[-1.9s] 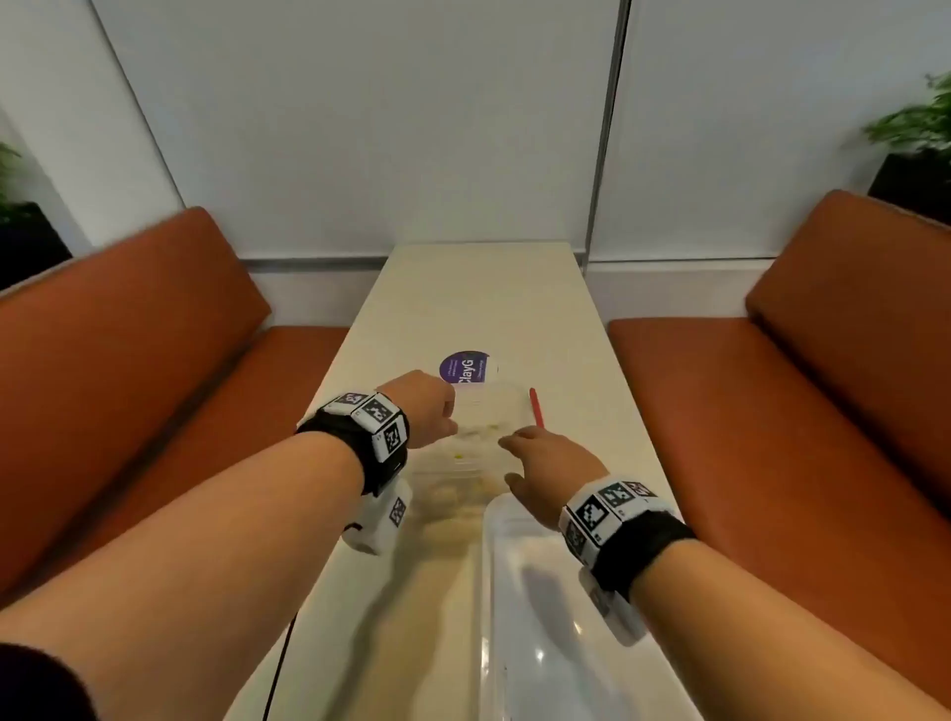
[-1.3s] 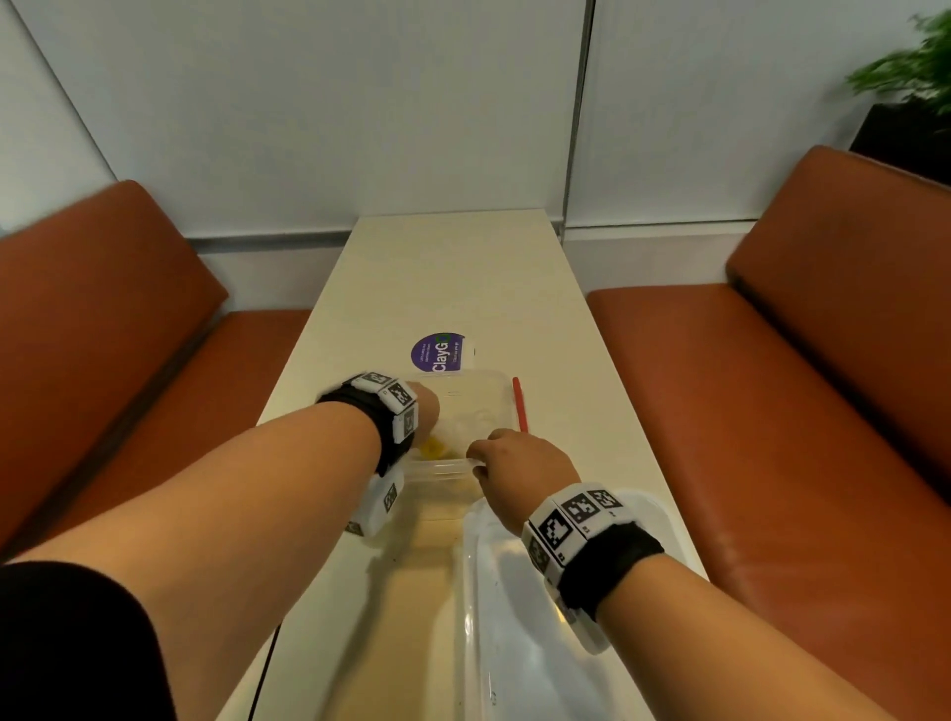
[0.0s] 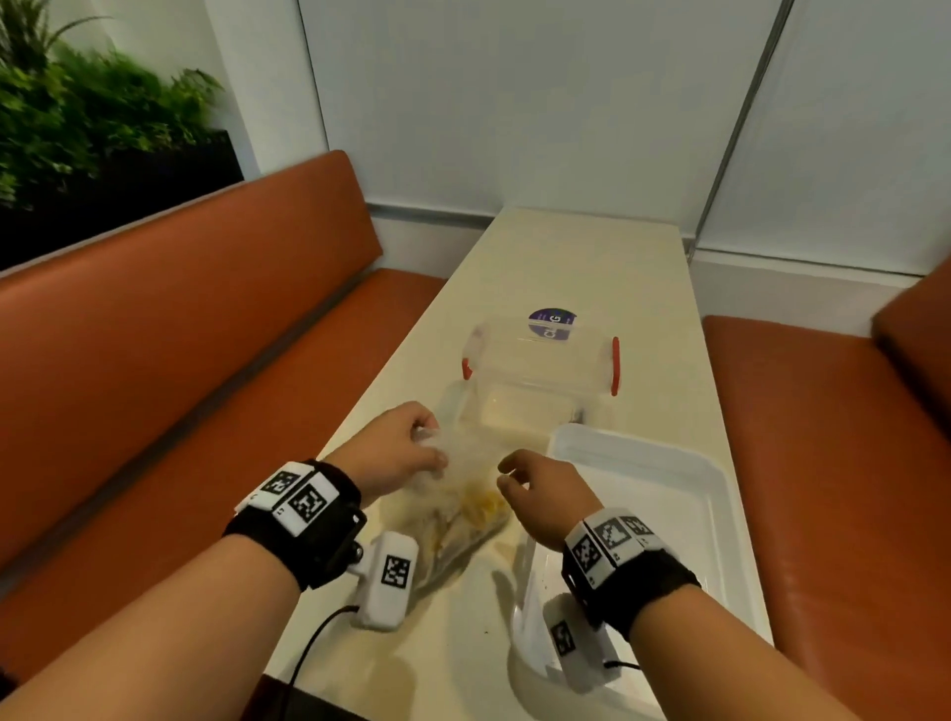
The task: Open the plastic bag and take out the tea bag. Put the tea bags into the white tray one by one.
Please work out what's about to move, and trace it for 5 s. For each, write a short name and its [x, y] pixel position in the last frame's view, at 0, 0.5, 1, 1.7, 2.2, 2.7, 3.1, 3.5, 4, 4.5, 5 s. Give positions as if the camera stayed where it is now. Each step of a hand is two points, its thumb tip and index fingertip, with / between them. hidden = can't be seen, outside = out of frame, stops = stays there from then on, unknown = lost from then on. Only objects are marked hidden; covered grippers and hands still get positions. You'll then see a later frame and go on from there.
clear plastic bag of tea bags: [450, 510] [453, 529] [468, 513] [462, 526] [446, 511] [434, 519] [429, 513] [425, 525] [422, 529] [422, 521] [434, 517]
handful of yellow-tagged tea bags: hidden hidden hidden hidden hidden hidden hidden hidden [437, 473] [405, 439] [403, 443]
left hand: [452, 466]/[436, 442] [452, 467]/[455, 486] [438, 454]/[448, 428] [378, 444]/[382, 427] [384, 471]/[391, 455] [397, 489]/[394, 492] [379, 449]/[389, 467] [424, 498]/[449, 477] [410, 496]/[444, 484] [414, 449]/[418, 447] [410, 437]/[423, 432]
right hand: [498, 471]/[496, 464] [488, 431]/[488, 483] [522, 461]/[504, 481] [531, 467]/[520, 458] [493, 454]/[487, 453] [467, 484]/[479, 471] [474, 431]/[467, 442] [462, 438]/[454, 445] [455, 440]/[446, 444] [462, 431]/[456, 426] [418, 441]/[424, 443]

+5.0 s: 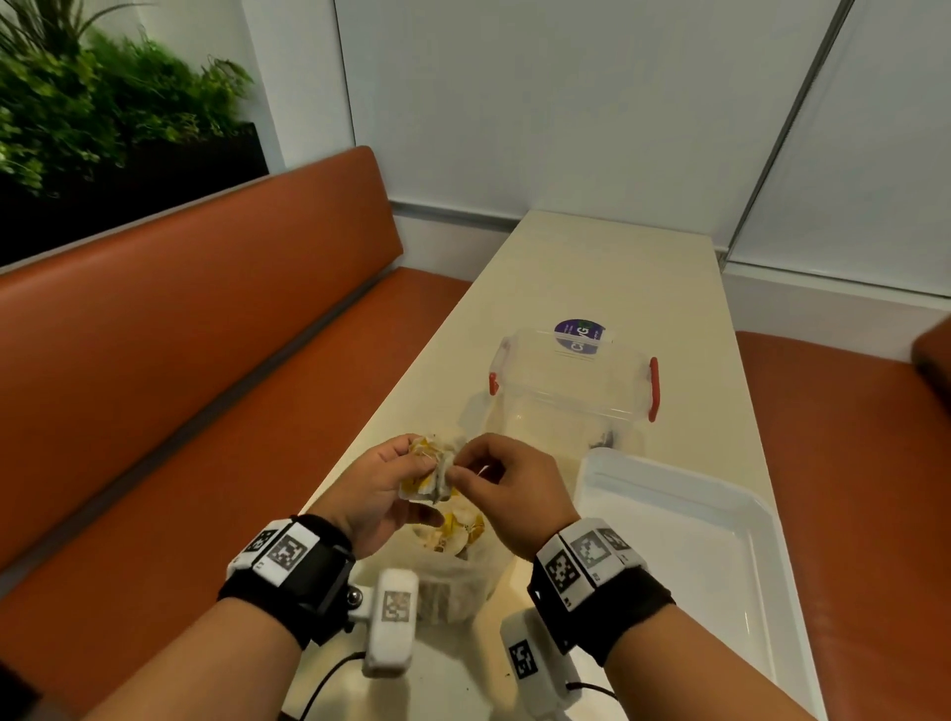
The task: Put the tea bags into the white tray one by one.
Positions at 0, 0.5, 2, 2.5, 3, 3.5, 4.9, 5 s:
handful of yellow-tagged tea bags: [428, 467] [423, 470] [396, 424] [446, 449] [453, 463] [444, 466] [436, 474] [436, 478]
tea bag with yellow tag: hidden hidden [457, 461] [482, 458] [589, 458] [601, 485] stops
left hand: [437, 462]/[450, 455] [442, 468]/[440, 449] [417, 418]/[415, 427] [475, 445]/[472, 455] [483, 460]/[485, 462] [469, 463]/[475, 466] [413, 421]/[468, 452] [427, 422]/[469, 456]
right hand: [447, 469]/[453, 471] [450, 423]/[454, 423] [465, 441]/[456, 440] [483, 434]/[487, 417] [595, 456]/[597, 474] [604, 482]/[609, 500] [447, 486]/[446, 478] [448, 480]/[458, 481]

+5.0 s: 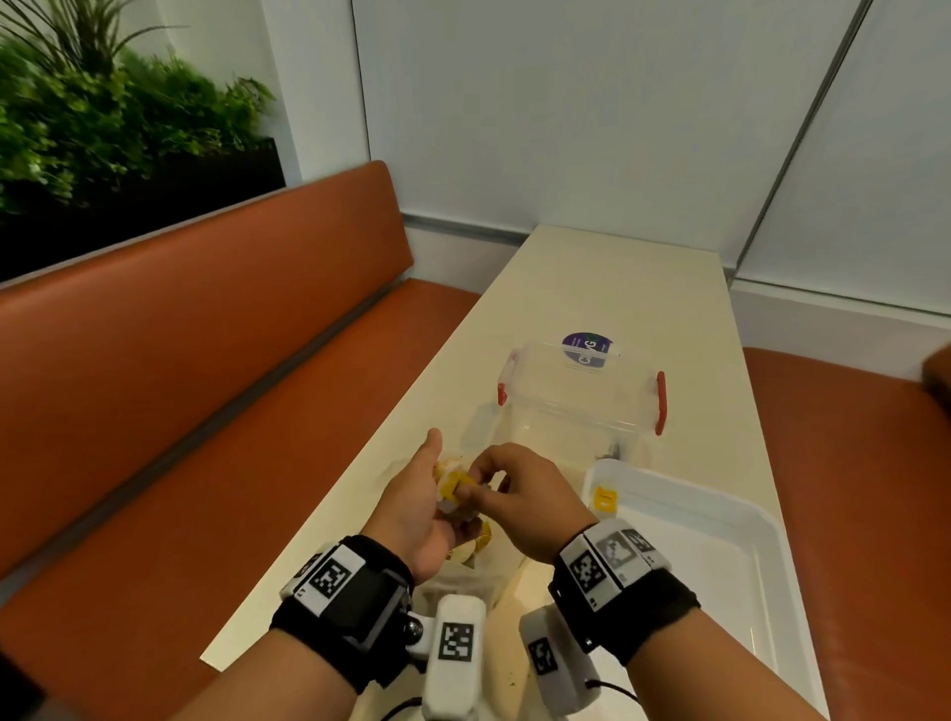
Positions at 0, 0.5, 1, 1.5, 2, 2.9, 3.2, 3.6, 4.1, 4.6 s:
handful of yellow-tagged tea bags: [446, 485] [456, 495] [450, 448] [463, 450] [462, 462] [460, 472] [456, 490] [476, 499] [473, 495] [495, 459]
tea bag with yellow tag: [453, 485] [476, 456] [495, 440] [519, 451] [630, 482] [604, 505] stops
tea bag with yellow tag: hidden hidden hidden hidden hidden hidden hidden hidden [508, 485] [554, 460]
left hand: [439, 429]/[478, 464] [432, 422]/[476, 464] [483, 444]/[482, 438] [500, 443]/[503, 441] [494, 462]/[499, 465] [504, 475]/[484, 482] [443, 434]/[487, 475] [451, 446]/[496, 478] [472, 433]/[499, 474] [534, 458]/[531, 461]
right hand: [458, 487]/[468, 488] [483, 456]/[485, 463] [502, 443]/[496, 450] [523, 440]/[525, 450] [632, 482]/[627, 487] [601, 511]/[623, 507] [587, 463]/[594, 467] [483, 497]/[490, 494] [505, 480]/[501, 483] [550, 457]/[543, 465]

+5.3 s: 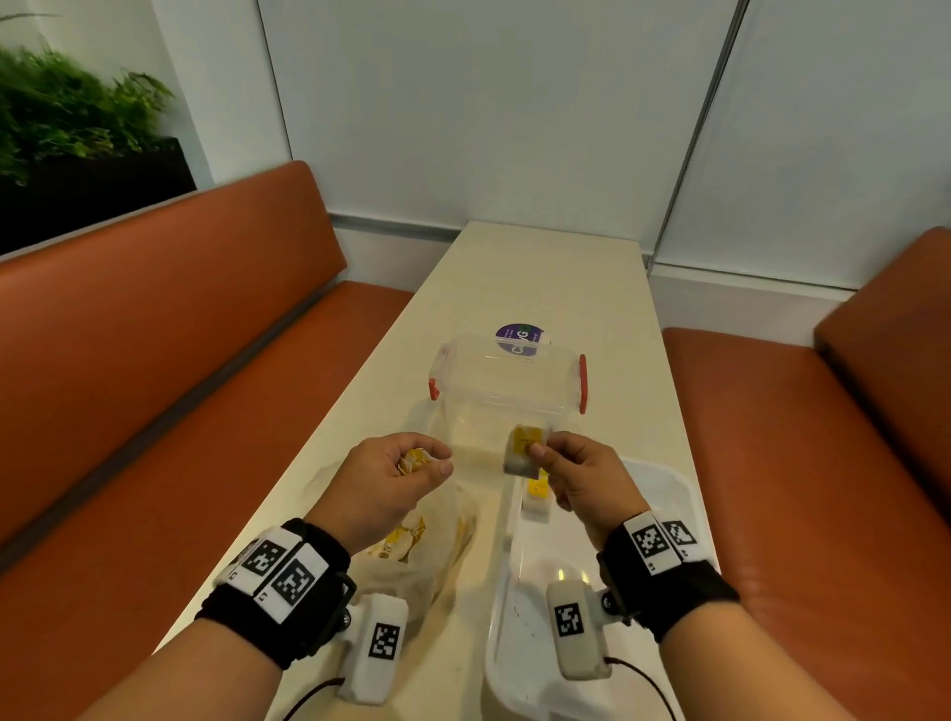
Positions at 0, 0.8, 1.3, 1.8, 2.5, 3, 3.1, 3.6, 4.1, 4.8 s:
handful of yellow-tagged tea bags: [412, 462] [387, 471] [389, 473] [402, 498] [400, 491] [429, 458] [423, 459] [391, 478] [390, 480] [395, 493]
tea bag with yellow tag: [523, 449] [534, 501] stops
tea bag with yellow tag: hidden hidden hidden hidden [429, 487] [476, 459] [498, 458] [534, 511] stops
left hand: [449, 457]/[451, 455] [422, 467]/[423, 467] [426, 471]/[412, 479] [376, 441]/[430, 476] [390, 428]/[424, 465] [466, 458]/[463, 461] [463, 460]/[462, 456] [429, 478]/[424, 478] [427, 481]/[422, 483] [377, 437]/[421, 477]
right hand: [532, 446]/[526, 452] [532, 502]/[541, 500] [538, 494]/[557, 496] [406, 484]/[410, 468] [438, 476]/[446, 475] [485, 458]/[481, 458] [507, 457]/[506, 461] [538, 511]/[539, 515] [540, 510]/[546, 513] [507, 465]/[512, 464]

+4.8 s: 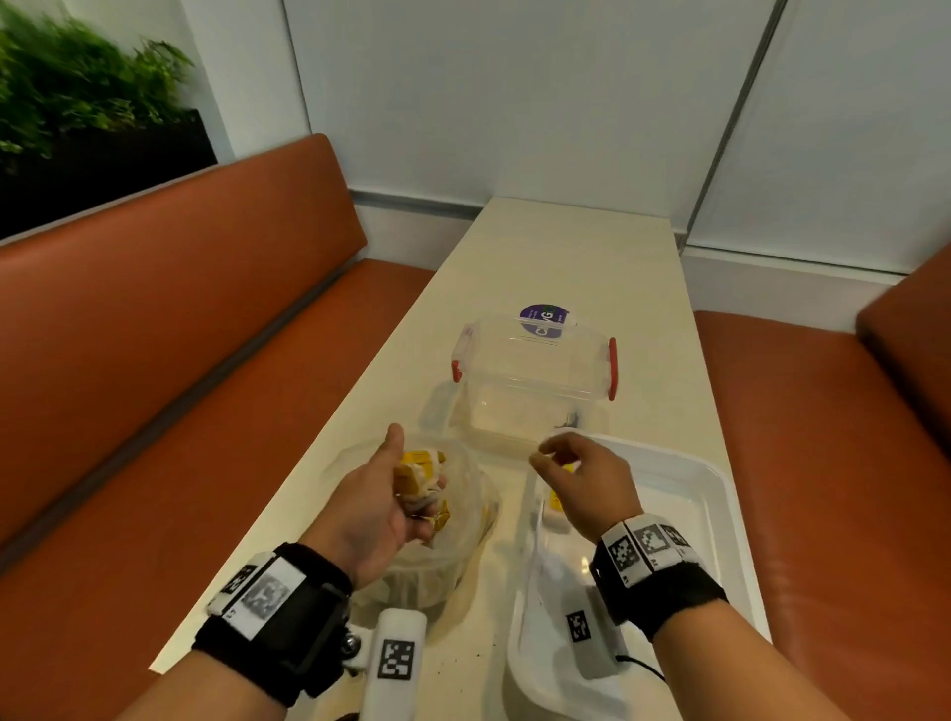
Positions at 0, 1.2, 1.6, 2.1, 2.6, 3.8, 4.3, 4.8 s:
handful of yellow-tagged tea bags: [418, 479] [448, 472] [425, 485] [417, 486] hidden hidden hidden hidden
tea bag with yellow tag: hidden [491, 459] [578, 499] [554, 512] stops
tea bag with yellow tag: hidden hidden hidden hidden [424, 490] [531, 448] [554, 528] [553, 527]
left hand: [399, 420]/[444, 462] [501, 471]/[502, 473] [475, 480]/[470, 465] [463, 484]/[460, 467] [401, 426]/[441, 473] [466, 474]/[465, 482] [445, 483]/[440, 491] [430, 485]/[430, 490]
right hand: [533, 453]/[538, 452] [500, 448]/[493, 451] [576, 485]/[578, 495] [558, 510]/[562, 507] [538, 454]/[544, 462] [534, 440]/[534, 449] [558, 524]/[560, 524] [557, 498]/[572, 505]

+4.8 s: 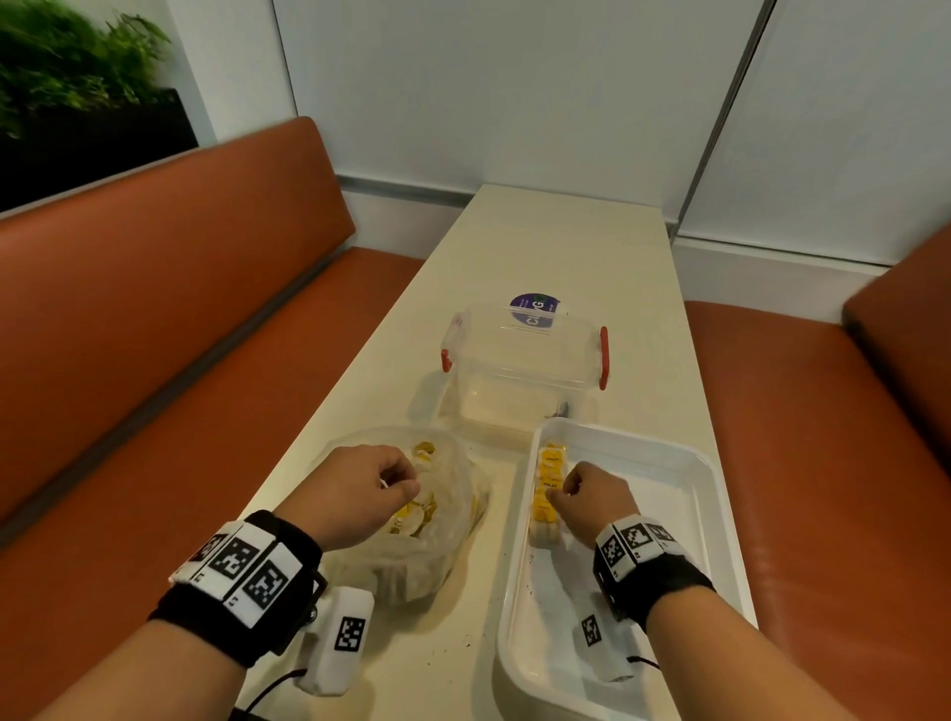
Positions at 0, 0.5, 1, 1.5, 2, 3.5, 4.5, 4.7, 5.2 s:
tea bag with yellow tag: hidden hidden hidden [411, 453] [425, 461] [542, 536] stops
tea bag with yellow tag: hidden hidden hidden hidden hidden [419, 467] [434, 475] [480, 494] [579, 547]
left hand: [419, 476]/[419, 481] [415, 494]/[427, 481] [434, 491]/[429, 489] [407, 443]/[425, 448] [416, 439]/[425, 434] [417, 453]/[421, 462] [426, 461]/[435, 468] [472, 480]/[485, 489] [486, 503]/[491, 514]
right hand: [548, 488]/[563, 495] [484, 483]/[486, 488] [495, 469]/[491, 468] [480, 463]/[483, 450] [420, 460]/[427, 463] [549, 541]/[549, 542] [540, 493]/[564, 492] [493, 468]/[489, 453] [570, 525]/[575, 532]

